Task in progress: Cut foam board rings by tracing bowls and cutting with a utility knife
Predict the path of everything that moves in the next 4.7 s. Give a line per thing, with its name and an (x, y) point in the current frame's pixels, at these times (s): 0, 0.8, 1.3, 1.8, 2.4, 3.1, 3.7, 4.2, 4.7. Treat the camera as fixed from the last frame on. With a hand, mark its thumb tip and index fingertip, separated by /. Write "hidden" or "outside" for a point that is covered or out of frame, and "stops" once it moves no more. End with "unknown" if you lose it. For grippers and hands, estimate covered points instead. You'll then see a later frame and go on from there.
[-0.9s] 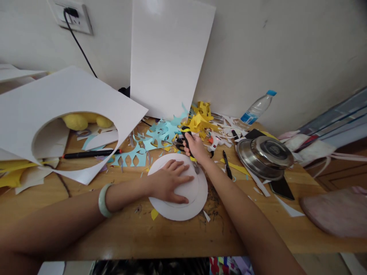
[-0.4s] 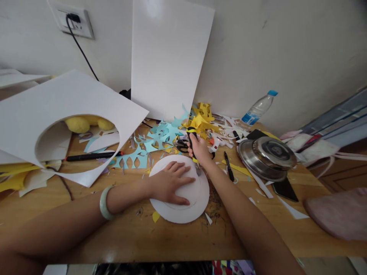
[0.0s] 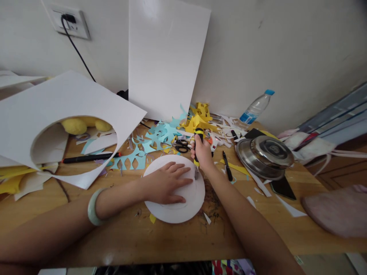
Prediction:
yellow and black utility knife: (198, 150) (194, 148) (189, 147) (187, 147) (183, 148) (200, 156) (194, 155) (191, 153) (187, 151)
right hand: (196, 134)/(195, 142) (189, 133)/(190, 143) (185, 132)/(186, 140) (181, 131)/(183, 139) (176, 130)/(178, 138) (198, 139)/(197, 148) (190, 139)/(191, 148) (186, 138)/(188, 147) (181, 137)/(183, 145)

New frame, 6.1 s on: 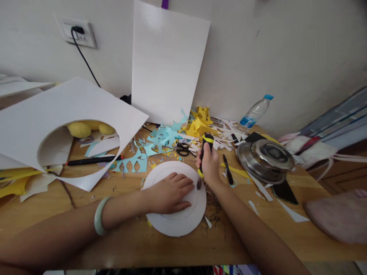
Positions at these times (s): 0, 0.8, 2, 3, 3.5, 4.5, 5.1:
yellow and black utility knife: (204, 159) (194, 156) (182, 155) (199, 161) (194, 158) (181, 155) (200, 161)
left hand: (191, 207)/(196, 190) (189, 207)/(195, 192) (190, 208)/(196, 192) (190, 214)/(200, 199) stops
right hand: (204, 141)/(202, 151) (190, 140)/(190, 150) (174, 139)/(176, 146) (198, 145)/(197, 154) (189, 141)/(190, 151) (175, 140)/(177, 147) (199, 143)/(199, 152)

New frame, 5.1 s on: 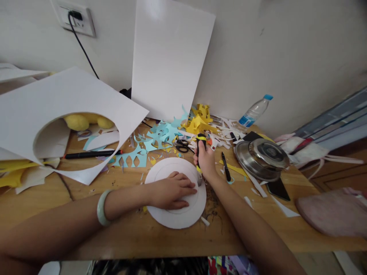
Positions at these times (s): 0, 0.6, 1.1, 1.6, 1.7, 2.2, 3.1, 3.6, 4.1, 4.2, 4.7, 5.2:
yellow and black utility knife: (200, 157) (191, 153) (187, 154) (180, 150) (178, 149) (200, 157) (191, 154) (182, 154) (189, 150) (193, 150) (199, 155) (194, 154)
white foam board circle (outer ring): (175, 192) (175, 193) (175, 193) (176, 193) (175, 193) (177, 200) stops
left hand: (188, 208)/(198, 195) (188, 207)/(198, 195) (188, 207)/(199, 195) (188, 207)/(199, 196) (188, 207)/(199, 196) (190, 212)/(198, 199) stops
right hand: (200, 140)/(199, 149) (187, 137)/(189, 145) (181, 136)/(184, 143) (172, 136)/(174, 143) (170, 137)/(173, 143) (197, 139)/(197, 148) (187, 138)/(188, 147) (175, 140)/(177, 148) (185, 134)/(185, 142) (192, 133)/(191, 141) (198, 135)/(195, 142) (192, 137)/(191, 146)

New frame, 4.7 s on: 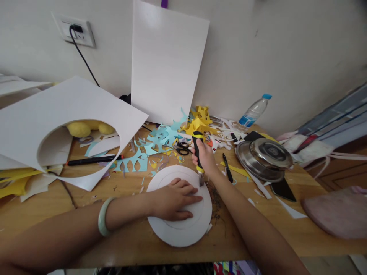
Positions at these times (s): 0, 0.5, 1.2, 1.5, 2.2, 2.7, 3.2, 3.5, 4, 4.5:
yellow and black utility knife: (199, 157) (194, 156) (184, 156) (182, 155) (182, 151) (197, 162) (188, 160) (185, 156) (179, 158) (179, 158)
right hand: (197, 137)/(194, 144) (191, 140)/(191, 148) (176, 142)/(178, 151) (174, 142)/(177, 150) (175, 136)/(177, 145) (192, 144)/(194, 154) (182, 144)/(184, 153) (177, 143)/(179, 152) (171, 147)/(173, 155) (169, 145)/(172, 154)

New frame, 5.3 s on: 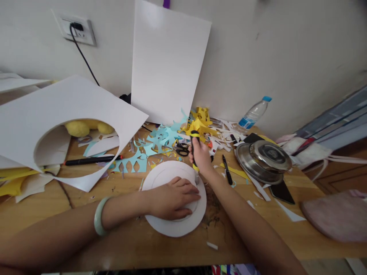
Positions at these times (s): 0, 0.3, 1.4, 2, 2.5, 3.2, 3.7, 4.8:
yellow and black utility knife: (195, 156) (203, 161) (192, 157) (185, 155) (183, 154) (177, 152) (175, 150) (175, 148)
right hand: (193, 136)/(192, 147) (203, 143)/(202, 153) (186, 138)/(187, 148) (178, 139)/(180, 147) (174, 139)/(177, 148) (169, 139)/(172, 148) (167, 139)/(169, 148) (166, 135)/(169, 144)

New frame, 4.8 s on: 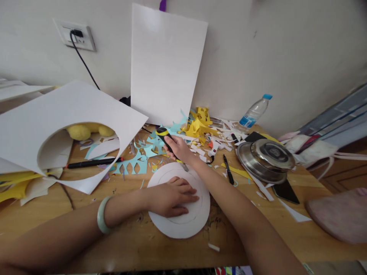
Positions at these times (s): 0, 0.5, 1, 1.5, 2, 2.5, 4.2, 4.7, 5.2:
yellow and black utility knife: (174, 150) (181, 158) (168, 160) (149, 161) (195, 156) (220, 169) stops
white foam board circle (outer ring): (179, 199) (177, 212) (177, 213) (177, 214) (176, 213) (172, 196) (176, 173) (169, 175) hidden
white foam inner disc: hidden hidden hidden hidden hidden hidden (227, 175) (184, 204) (187, 213)
left hand: (187, 213)/(200, 203) (192, 225)/(205, 212) (191, 226)/(204, 213) (191, 226)/(203, 213) (178, 204)/(185, 186) (160, 172)/(159, 158) (153, 164)/(158, 166) (145, 152)/(155, 163) unknown
right hand: (165, 137)/(168, 146) (173, 144)/(175, 152) (158, 150)/(163, 158) (143, 156)/(150, 164) (194, 161)/(191, 147) (189, 173)/(186, 165) (202, 162)/(202, 169) (193, 163)/(188, 173) (187, 188)/(185, 176)

